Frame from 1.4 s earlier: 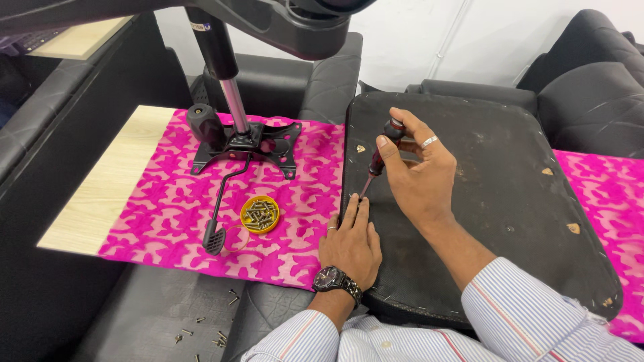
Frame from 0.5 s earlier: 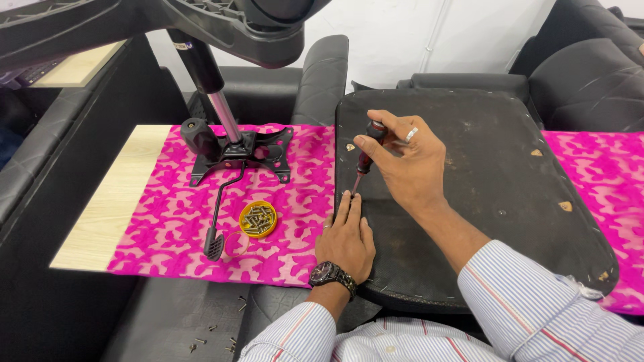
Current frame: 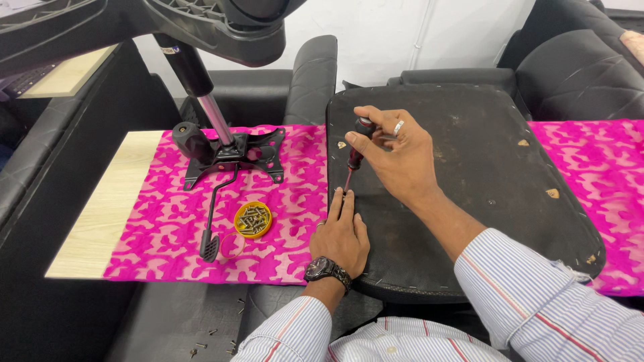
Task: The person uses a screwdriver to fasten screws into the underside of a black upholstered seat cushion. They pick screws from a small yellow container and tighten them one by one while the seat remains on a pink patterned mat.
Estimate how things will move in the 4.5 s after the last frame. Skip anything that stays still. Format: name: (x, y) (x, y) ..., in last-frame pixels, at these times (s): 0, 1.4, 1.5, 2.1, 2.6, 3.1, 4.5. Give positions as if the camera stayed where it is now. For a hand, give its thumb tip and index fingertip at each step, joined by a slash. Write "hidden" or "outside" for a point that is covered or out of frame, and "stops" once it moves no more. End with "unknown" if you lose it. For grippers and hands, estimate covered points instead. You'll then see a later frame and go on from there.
left hand: (358, 219)/(348, 193) (347, 198)/(339, 194) (346, 198)/(340, 193) (346, 199)/(340, 193) (346, 198)/(339, 193) (348, 197)/(338, 192) (354, 199)/(338, 198)
right hand: (352, 136)/(357, 109) (350, 130)/(348, 98) (350, 133)/(348, 102) (340, 145)/(341, 113) (341, 139)/(344, 108) (348, 135)/(353, 103) (339, 143)/(344, 114)

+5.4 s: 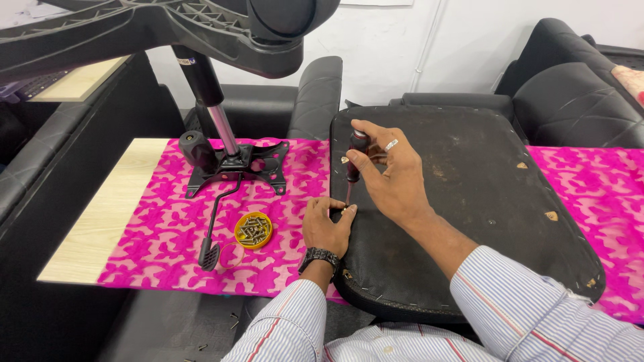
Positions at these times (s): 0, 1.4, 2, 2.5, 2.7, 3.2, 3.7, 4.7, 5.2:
black and red screwdriver: (353, 168) (354, 165) (354, 165) (357, 164) (354, 166) (353, 165) (355, 164) (361, 165) (367, 163)
right hand: (353, 155)/(356, 124) (349, 150)/(356, 120) (353, 145)/(357, 116) (361, 144)/(362, 113) (350, 146)/(356, 118) (351, 146)/(353, 116) (356, 147)/(357, 115) (362, 149)/(365, 118) (369, 146)/(368, 114)

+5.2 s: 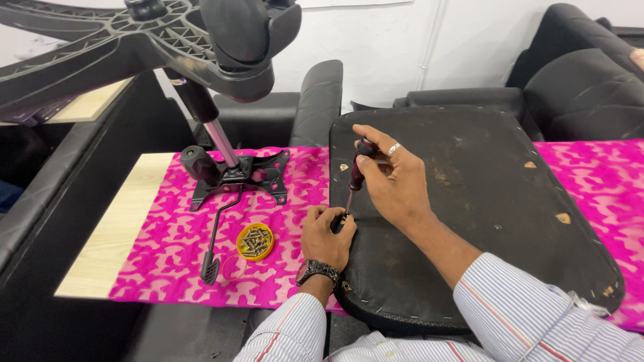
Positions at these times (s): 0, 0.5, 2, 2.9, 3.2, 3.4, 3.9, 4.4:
black and red screwdriver: (357, 175) (355, 164) (355, 170) (344, 175) (343, 169) (345, 169) stops
right hand: (358, 157)/(355, 126) (346, 147)/(345, 122) (348, 156)/(356, 125) (332, 159)/(336, 126) (338, 154)/(333, 125) (338, 157)/(337, 125) (339, 157)/(341, 126) (344, 155)/(346, 126)

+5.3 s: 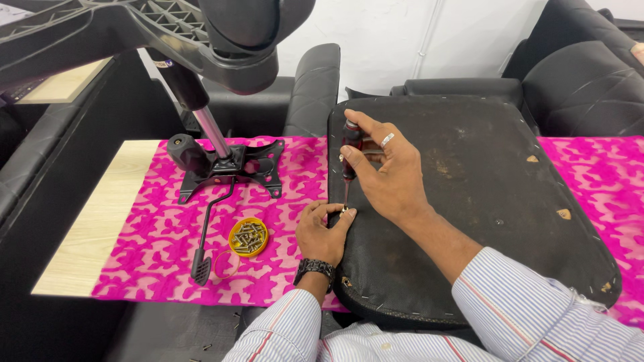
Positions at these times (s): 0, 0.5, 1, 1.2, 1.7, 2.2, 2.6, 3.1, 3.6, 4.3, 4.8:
right hand: (344, 153)/(347, 115) (347, 150)/(350, 114) (354, 144)/(358, 114) (349, 147)/(358, 117) (353, 147)/(362, 113) (358, 143)/(366, 109) (358, 142)/(365, 109) (359, 142)/(362, 106) (350, 148)/(355, 113) (349, 145)/(354, 109) (350, 147)/(352, 115)

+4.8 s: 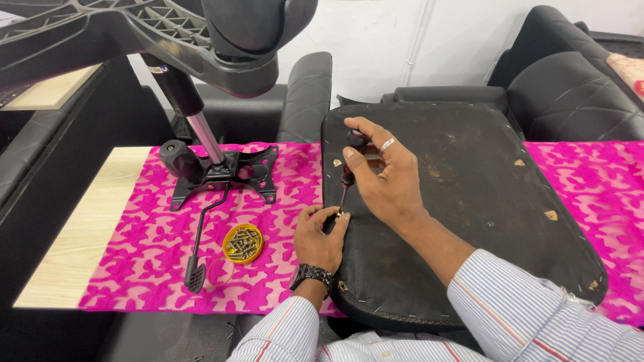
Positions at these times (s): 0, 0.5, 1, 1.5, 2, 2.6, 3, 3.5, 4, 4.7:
right hand: (346, 153)/(348, 121) (350, 153)/(353, 118) (357, 151)/(361, 122) (350, 158)/(352, 124) (344, 159)/(349, 128) (345, 158)/(355, 124) (343, 156)/(352, 125) stops

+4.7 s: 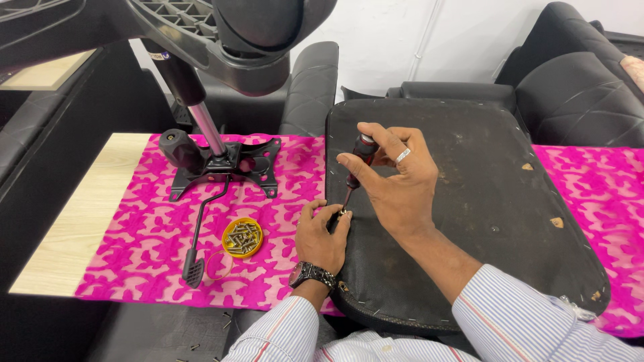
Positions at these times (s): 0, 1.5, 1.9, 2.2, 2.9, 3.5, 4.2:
right hand: (347, 159)/(360, 126) (350, 155)/(363, 122) (368, 149)/(371, 116) (356, 151)/(370, 114) (346, 157)/(360, 121) (354, 152)/(359, 120) (352, 154)/(365, 118)

